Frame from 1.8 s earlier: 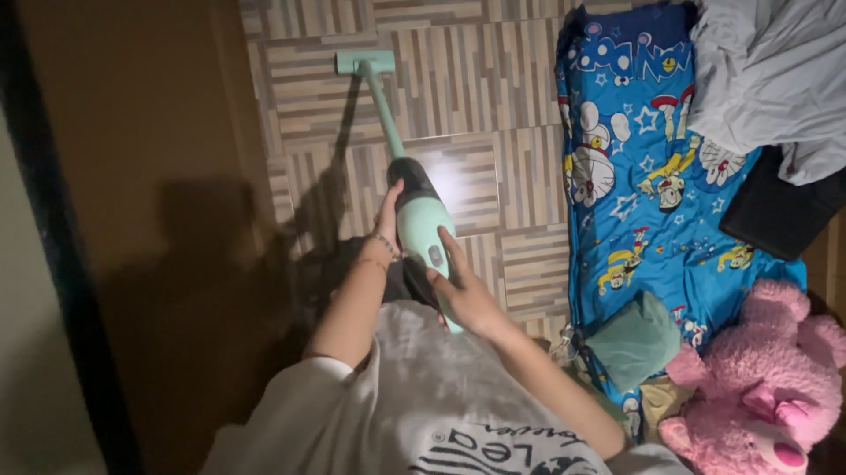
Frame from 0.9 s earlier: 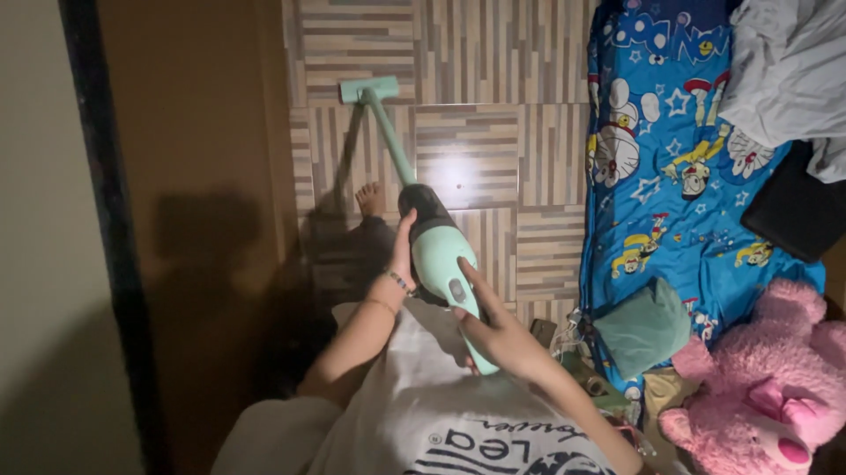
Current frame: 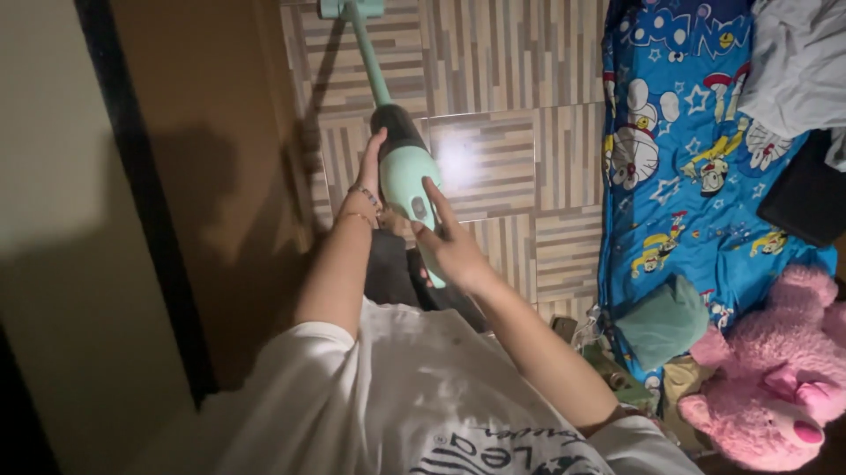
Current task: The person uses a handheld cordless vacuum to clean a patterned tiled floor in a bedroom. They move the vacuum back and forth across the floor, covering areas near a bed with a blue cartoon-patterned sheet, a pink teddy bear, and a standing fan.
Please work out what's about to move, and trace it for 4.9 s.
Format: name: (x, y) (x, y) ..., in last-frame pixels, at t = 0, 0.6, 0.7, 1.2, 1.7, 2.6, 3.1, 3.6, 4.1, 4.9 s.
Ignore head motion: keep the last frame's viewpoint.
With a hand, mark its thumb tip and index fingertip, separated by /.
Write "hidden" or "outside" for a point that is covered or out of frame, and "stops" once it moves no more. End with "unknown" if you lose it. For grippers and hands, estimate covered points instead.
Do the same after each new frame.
mint green cordless stick vacuum: (398, 135) (416, 178) (423, 194) (420, 198) (397, 147) (409, 196) (429, 233) (403, 181) (426, 215) (463, 243)
left hand: (392, 116)/(388, 132) (426, 155)/(418, 175) (431, 167)/(424, 202) (432, 176)/(438, 208) (394, 130)/(390, 154) (401, 182)/(397, 198) (421, 240)/(453, 261) (403, 173)/(402, 195) (415, 198)/(401, 214) (455, 241)/(460, 254)
right hand: (417, 223)/(425, 178) (440, 267)/(445, 218) (457, 289)/(455, 237) (454, 298)/(456, 246) (404, 242)/(413, 191) (433, 290)/(439, 239) (473, 336)/(473, 282) (403, 269)/(413, 223) (428, 303)/(443, 260) (463, 340)/(484, 298)

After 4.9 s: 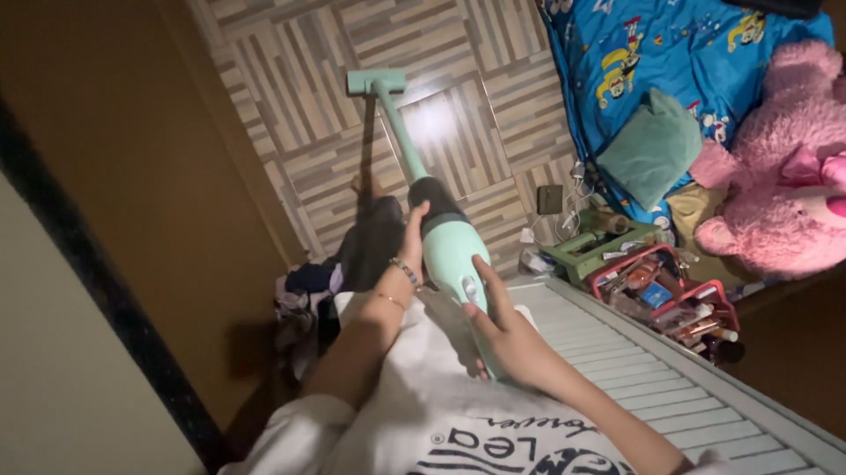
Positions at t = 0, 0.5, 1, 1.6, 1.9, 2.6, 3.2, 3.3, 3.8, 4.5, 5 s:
mint green cordless stick vacuum: (435, 206) (439, 152) (465, 145) (542, 189) (538, 174) (540, 97) (538, 120) (527, 119) (494, 74) (451, 67) (444, 41)
left hand: (429, 204)/(439, 214) (437, 130)/(418, 155) (471, 127)/(439, 150) (569, 170)/(525, 206) (545, 160)/(519, 193) (539, 88)/(518, 114) (519, 119)/(549, 129) (559, 84)/(534, 135) (494, 53)/(471, 70) (461, 40)/(449, 67) (440, 25)/(448, 40)
right hand: (467, 308)/(475, 255) (449, 243)/(464, 198) (469, 233)/(486, 194) (560, 301)/(575, 250) (545, 268)/(562, 227) (531, 189)/(549, 149) (550, 233)/(551, 176) (548, 232)/(547, 176) (537, 179)/(531, 121) (525, 177)/(503, 100) (515, 149)/(511, 64)

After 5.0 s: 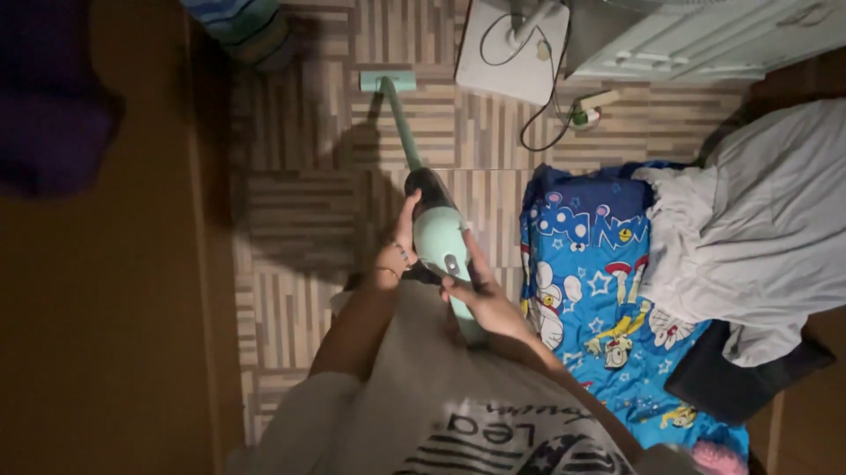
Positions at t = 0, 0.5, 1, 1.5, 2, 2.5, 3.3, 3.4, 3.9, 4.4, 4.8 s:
mint green cordless stick vacuum: (430, 194) (435, 164) (433, 123) (407, 132) (395, 169) (403, 184) (393, 136) (393, 136) (433, 163) (443, 167) (440, 135)
left hand: (430, 182)/(435, 199) (446, 146)/(438, 167) (424, 119)/(434, 124) (407, 123)/(417, 138) (396, 161)/(407, 168) (409, 179)/(413, 183) (388, 130)/(415, 147) (386, 131)/(411, 144) (431, 156)/(408, 134) (436, 158)/(420, 142) (451, 125)/(446, 143)
right hand: (447, 285)/(466, 229) (450, 248)/(476, 197) (456, 211)/(480, 159) (429, 218)/(453, 181) (391, 255)/(429, 212) (397, 272)/(432, 224) (408, 228)/(433, 182) (408, 228)/(433, 182) (433, 276)/(433, 241) (446, 251)/(476, 215) (440, 203)/(471, 173)

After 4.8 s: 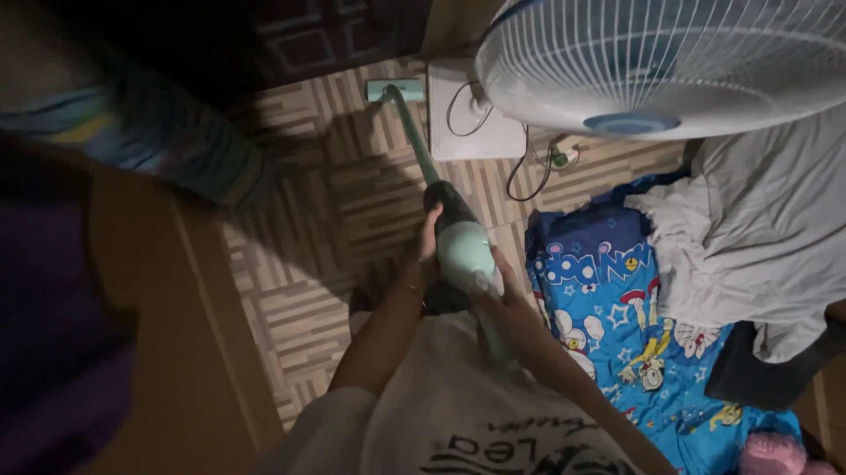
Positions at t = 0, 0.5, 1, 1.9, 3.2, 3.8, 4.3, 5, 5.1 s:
mint green cordless stick vacuum: (449, 208) (453, 188) (449, 201) (433, 241) (399, 198) (393, 223) (395, 250) (369, 232) (371, 236)
left hand: (457, 194)/(453, 205) (449, 183)/(458, 192) (446, 186)/(446, 197) (428, 227)/(433, 230) (392, 189)/(416, 196) (406, 192)/(412, 200) (402, 242)/(414, 241) (369, 207)/(362, 215) (372, 212)/(360, 222)
right hand: (470, 285)/(491, 244) (468, 263)/(490, 220) (478, 275)/(494, 243) (464, 332)/(479, 273) (430, 280)/(443, 235) (425, 314)/(432, 266) (435, 330)/(444, 267) (406, 323)/(421, 258) (404, 328)/(418, 265)

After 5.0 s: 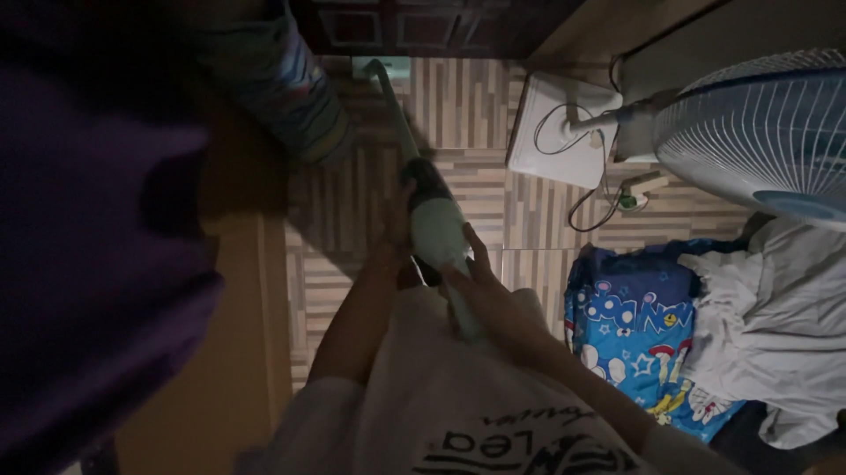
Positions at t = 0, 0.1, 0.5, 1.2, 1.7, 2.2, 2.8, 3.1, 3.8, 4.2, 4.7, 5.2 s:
mint green cordless stick vacuum: (427, 186) (428, 191) (430, 215) (427, 241) (427, 271) (400, 255) (382, 246) (397, 262) (444, 266) (436, 255) (440, 226) (465, 253)
left hand: (433, 166)/(416, 179) (434, 170)/(413, 184) (445, 228)/(448, 215) (427, 226)/(416, 238) (432, 256)/(432, 270) (391, 253)/(408, 263) (383, 236)/(385, 250) (396, 245)/(391, 260) (450, 247)/(440, 271) (423, 243)/(403, 246) (444, 206)/(431, 227) (474, 237)/(456, 261)
right hand: (443, 268)/(470, 222) (439, 273)/(464, 227) (436, 288)/(463, 251) (433, 310)/(462, 268) (460, 346)/(472, 300) (419, 329)/(440, 282) (381, 314)/(401, 276) (409, 329)/(427, 297) (459, 331)/(468, 306) (446, 319)/(457, 294) (443, 288)/(454, 267) (467, 317)/(479, 298)

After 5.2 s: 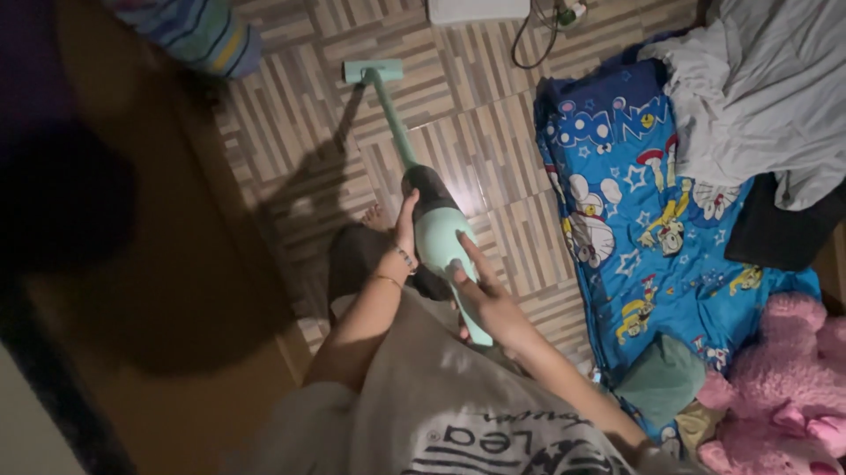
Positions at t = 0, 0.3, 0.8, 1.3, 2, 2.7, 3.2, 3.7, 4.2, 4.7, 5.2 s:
mint green cordless stick vacuum: (428, 193) (453, 206) (457, 200) (449, 173) (446, 171) (494, 192) (490, 160) (489, 129) (498, 174) (522, 213) (503, 177)
left hand: (431, 173)/(426, 198) (467, 188)/(458, 219) (461, 190)/(464, 212) (434, 167)/(410, 187) (445, 161)/(438, 182) (504, 183)/(490, 209) (499, 142)/(458, 169) (495, 116)/(480, 141) (509, 160)/(491, 190) (539, 199)/(503, 224) (486, 174)/(495, 185)
right hand: (452, 266)/(459, 237) (489, 283)/(490, 250) (490, 273)/(491, 242) (473, 246)/(478, 216) (474, 242)/(477, 212) (518, 268)/(523, 241) (509, 229)/(515, 205) (500, 196)/(508, 175) (513, 242)/(520, 220) (545, 285)/(552, 261) (523, 241)/(528, 221)

